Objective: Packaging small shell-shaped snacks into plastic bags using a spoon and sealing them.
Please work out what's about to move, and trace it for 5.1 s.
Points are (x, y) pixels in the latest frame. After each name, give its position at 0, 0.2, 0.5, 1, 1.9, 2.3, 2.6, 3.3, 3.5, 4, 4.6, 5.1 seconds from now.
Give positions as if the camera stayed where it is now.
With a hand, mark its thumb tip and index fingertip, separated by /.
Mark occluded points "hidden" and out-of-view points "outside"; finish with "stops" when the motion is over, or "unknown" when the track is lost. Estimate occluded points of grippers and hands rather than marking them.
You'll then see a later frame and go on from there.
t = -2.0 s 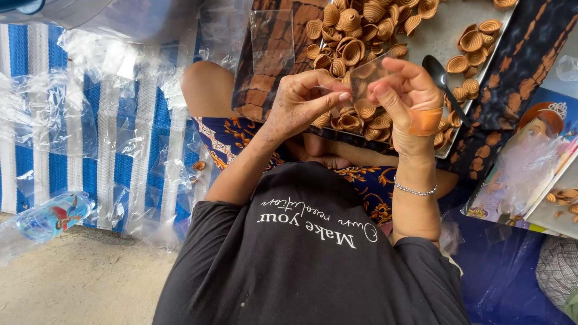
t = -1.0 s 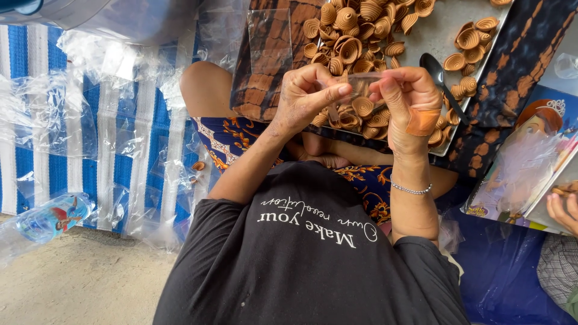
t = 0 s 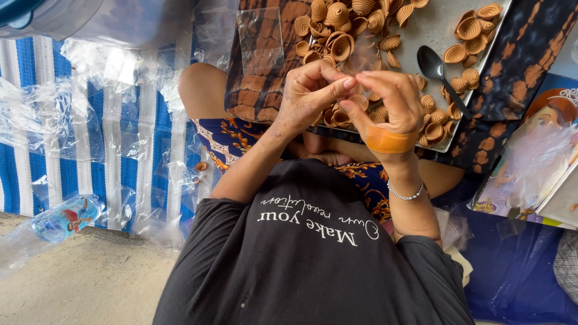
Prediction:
small clear plastic bag: (359, 65) (348, 72) (368, 79) (371, 80) (370, 74) (372, 71) (355, 44) (374, 56) (360, 43) (363, 62) (339, 52) (294, 41)
left hand: (351, 83)/(348, 87) (347, 78)/(358, 70) (343, 71)/(345, 37) (353, 64)/(360, 40) (358, 77)/(360, 70) (366, 72)/(373, 65) (370, 69)/(383, 59) (377, 85)/(357, 8) (376, 69)/(393, 41) (383, 85)/(399, 64) (326, 29)/(354, 13) (262, 14)/outside
right hand: (340, 98)/(359, 78) (336, 94)/(362, 65) (383, 84)/(391, 56) (383, 82)/(380, 81) (378, 78)/(389, 74) (374, 90)/(370, 75) (380, 87)/(365, 70) (402, 72)/(391, 67) (389, 78)/(370, 67) (424, 78)/(372, 45) (406, 92)/(359, 64) (436, 77)/(442, 74)

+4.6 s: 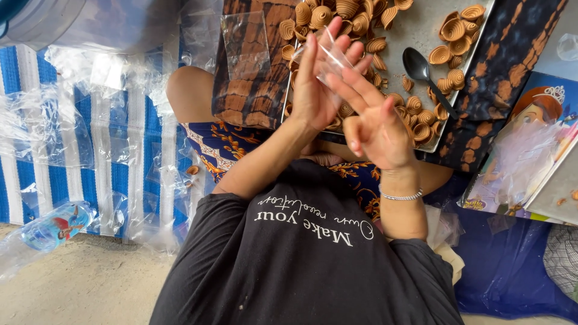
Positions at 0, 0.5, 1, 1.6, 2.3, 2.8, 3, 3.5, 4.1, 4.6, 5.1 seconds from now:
small clear plastic bag: (325, 60) (280, 49) (283, 52) (276, 51) (229, 44) (269, 52) (270, 53) (302, 63) (338, 59) (331, 53) (328, 54)
black plastic spoon: (426, 79) (424, 71) (431, 73) (427, 133) (312, 71) (446, 108) (427, 122) (409, 58) (372, 69) (475, 72) (445, 46)
portion of shell-shaped snacks: hidden hidden hidden hidden hidden hidden hidden (401, 51) (351, 66) hidden hidden
left hand: (312, 36)/(340, 19) (247, 23)/(279, 8) (249, 26)/(279, 15) (243, 24)/(270, 14) (190, 23)/outside (243, 26)/(274, 7) (245, 28)/(274, 9) (286, 34)/(314, 18) (319, 31)/(347, 18) (310, 26)/(341, 8) (310, 28)/(332, 15)
right hand: (392, 100)/(346, 71) (424, 80)/(430, 76) (443, 83)/(441, 77) (448, 142)/(439, 144) (328, 77)/(321, 73) (463, 116)/(453, 112) (440, 127)/(429, 126) (416, 73)/(410, 65) (384, 85)/(375, 78) (484, 90)/(487, 71) (455, 62)/(456, 45)

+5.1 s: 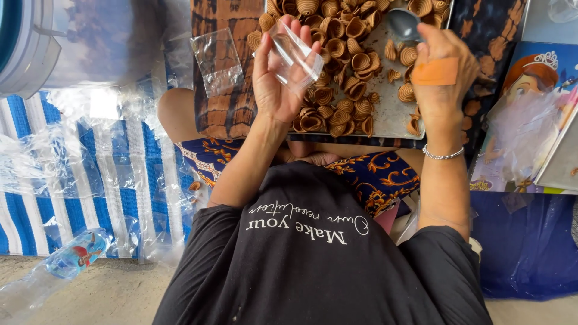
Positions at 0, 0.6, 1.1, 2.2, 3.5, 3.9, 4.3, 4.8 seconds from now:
small clear plastic bag: (291, 58) (288, 55) (303, 51) (302, 59) (290, 59) (315, 65) (322, 62) (317, 64)
black plastic spoon: (410, 30) (372, 46) (355, 77) (320, 76) (366, 75) (353, 68) (366, 55) (375, 61)
portion of shell-shaped snacks: hidden (352, 33) (330, 69) (293, 64) (281, 60) (309, 67) stops
left hand: (266, 36)/(288, 19) (262, 35)/(275, 13) (280, 39)/(290, 12) (274, 41)/(288, 13) (254, 46)/(272, 18) (287, 66)/(299, 27) (298, 66)/(307, 33) (308, 76)/(306, 34)
right hand: (423, 44)/(421, 27) (379, 54)/(374, 36) (368, 83)/(358, 68) (347, 84)/(331, 81) (379, 83)/(372, 65) (368, 77)/(358, 60) (402, 67)/(378, 58) (393, 73)/(392, 54)

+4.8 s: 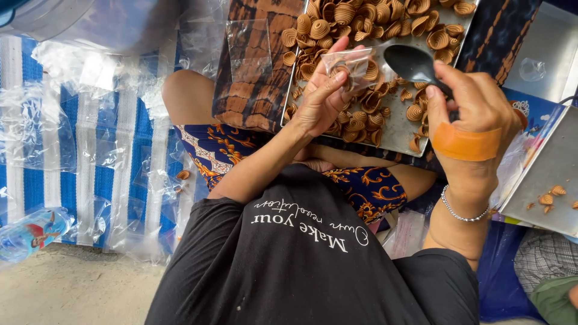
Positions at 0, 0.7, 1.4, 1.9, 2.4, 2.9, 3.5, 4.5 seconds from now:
small clear plastic bag: (354, 69) (360, 85) (369, 86) (365, 80) (370, 84) (367, 84) (363, 89) (332, 55)
black plastic spoon: (421, 72) (398, 92) (379, 103) (391, 97) (400, 102) (397, 101) (378, 109) (398, 103)
portion of shell-shaped snacks: (349, 71) (358, 92) hidden hidden (369, 89) hidden hidden (327, 60)
left hand: (346, 77)/(347, 40) (344, 71)/(362, 52) (356, 77)/(370, 61) (364, 84)/(368, 52) (364, 91)/(362, 49) (371, 95)/(372, 57) (361, 95)/(370, 64) (321, 56)/(320, 32)
right hand: (435, 86)/(439, 68) (390, 83)/(397, 74) (377, 102)/(382, 95) (399, 79)/(406, 86) (399, 92)/(397, 80) (408, 82)/(406, 83) (377, 96)/(376, 89) (409, 106)/(406, 97)

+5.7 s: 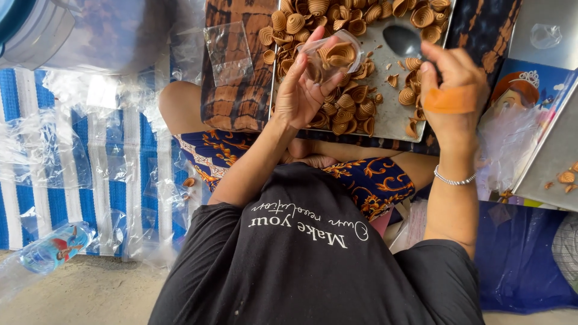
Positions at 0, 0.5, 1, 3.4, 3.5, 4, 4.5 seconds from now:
small clear plastic bag: (332, 56) (340, 76) (349, 77) hidden hidden hidden hidden
small clear plastic bag: (228, 53) (228, 53) (228, 53) (242, 42) (282, 48) (328, 113) (334, 118)
black plastic spoon: (412, 47) (381, 70) stops
portion of shell-shaped snacks: (332, 58) (344, 80) (347, 79) hidden hidden hidden hidden
left hand: (307, 57)/(320, 29) (322, 76)/(333, 36) (341, 88)/(341, 42) (218, 45)/(211, 44) (250, 60)/(242, 56) (310, 113)/(320, 92) (325, 124)/(330, 118)
right hand: (429, 63)/(425, 45) (366, 79)/(370, 69) (379, 64)/(381, 74) (472, 88)/(477, 72) (389, 93)/(399, 65) (345, 118)/(351, 97) (337, 127)/(345, 110)

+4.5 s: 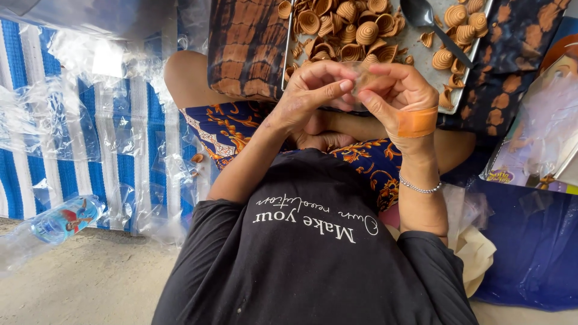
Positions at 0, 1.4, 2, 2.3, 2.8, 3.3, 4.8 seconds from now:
small clear plastic bag: (358, 83) (362, 83) (350, 93) (339, 81) (317, 39) (281, 6) (264, 8)
black plastic spoon: (431, 25) (431, 25) (431, 25) (431, 25) (431, 25) (430, 19) outside
left hand: (348, 87)/(354, 80) (354, 95)/(367, 68) (337, 98)/(361, 63) (335, 104)/(345, 18) outside outside outside
right hand: (361, 92)/(371, 72) (353, 102)/(349, 88) (367, 99)/(346, 76) (366, 92)/(343, 67) (405, 100)/(385, 59) (435, 32)/(444, 18) (494, 14)/(489, 3)

